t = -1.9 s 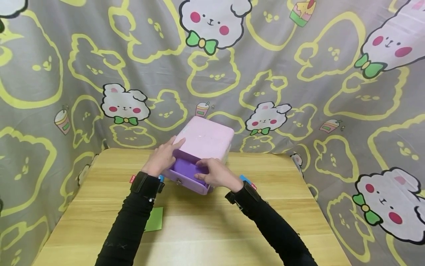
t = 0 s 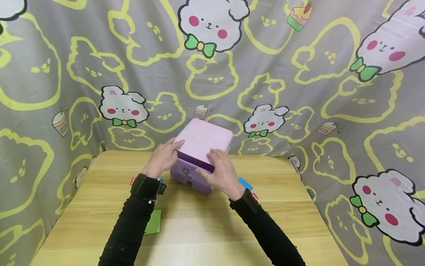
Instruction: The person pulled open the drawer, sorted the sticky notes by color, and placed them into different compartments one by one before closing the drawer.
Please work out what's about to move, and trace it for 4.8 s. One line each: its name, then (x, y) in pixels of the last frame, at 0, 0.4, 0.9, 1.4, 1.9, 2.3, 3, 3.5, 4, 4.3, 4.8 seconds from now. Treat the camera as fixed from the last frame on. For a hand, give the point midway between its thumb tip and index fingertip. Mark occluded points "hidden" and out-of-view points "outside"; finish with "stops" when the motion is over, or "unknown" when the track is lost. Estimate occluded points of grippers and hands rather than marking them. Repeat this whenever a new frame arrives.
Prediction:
left hand: (178, 145) (177, 142) (175, 141) (175, 141) (173, 142) (175, 157) (188, 182) (190, 182) (188, 183) (185, 188) (183, 193)
right hand: (202, 165) (204, 163) (207, 158) (207, 156) stops

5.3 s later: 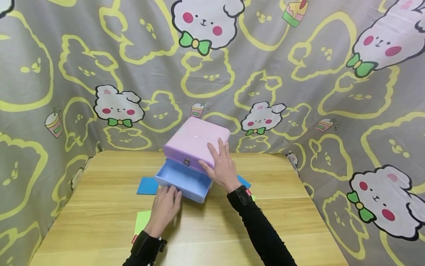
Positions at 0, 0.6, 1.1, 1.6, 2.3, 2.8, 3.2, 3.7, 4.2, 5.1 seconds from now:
left hand: (178, 198) (175, 203) (174, 204) (174, 205) (175, 207) (175, 207) (174, 207) (174, 206) (170, 209) (147, 189)

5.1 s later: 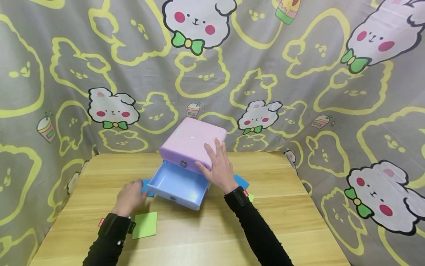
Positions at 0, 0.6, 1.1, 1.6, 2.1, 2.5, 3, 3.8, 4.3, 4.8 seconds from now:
blue sticky note pad: (146, 187) (146, 187) (148, 185) (146, 185) (147, 187) (145, 188) (141, 184) (137, 168) (147, 169) (157, 173)
left hand: (143, 192) (143, 187) (146, 188) (145, 189) (140, 186) (139, 186) (133, 183) (127, 168) (139, 168) (150, 171)

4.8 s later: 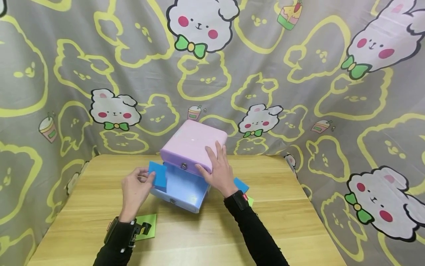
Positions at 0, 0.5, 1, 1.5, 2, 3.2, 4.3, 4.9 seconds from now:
blue sticky note pad: (157, 174) (168, 180) (176, 183) (178, 184) (181, 185) (185, 190) stops
left hand: (151, 173) (162, 175) (170, 177) (172, 178) (176, 180) (178, 180) (179, 163) (182, 158)

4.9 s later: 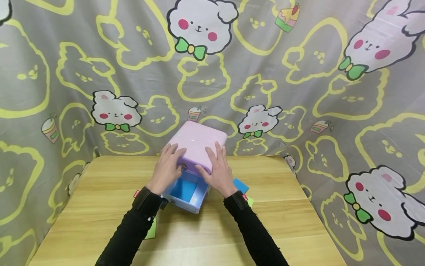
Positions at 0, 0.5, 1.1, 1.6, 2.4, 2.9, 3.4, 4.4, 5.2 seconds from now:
left hand: (182, 159) (188, 159) (193, 159) stops
right hand: (201, 158) (201, 158) (201, 159) (202, 160) (214, 174) (229, 181) (236, 184) (238, 186) (244, 182)

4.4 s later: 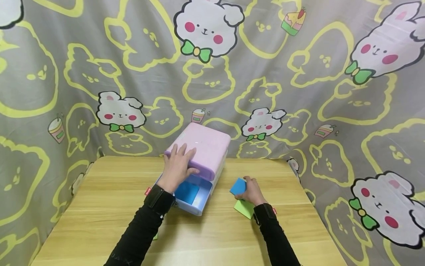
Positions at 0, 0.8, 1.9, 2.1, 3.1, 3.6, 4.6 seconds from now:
blue sticky note pad: (238, 187) (242, 190) (245, 168) (244, 166) (222, 167) (214, 173) (209, 177)
right hand: (241, 188) (248, 185) (255, 167) (254, 165) (235, 165) (227, 170) (217, 173)

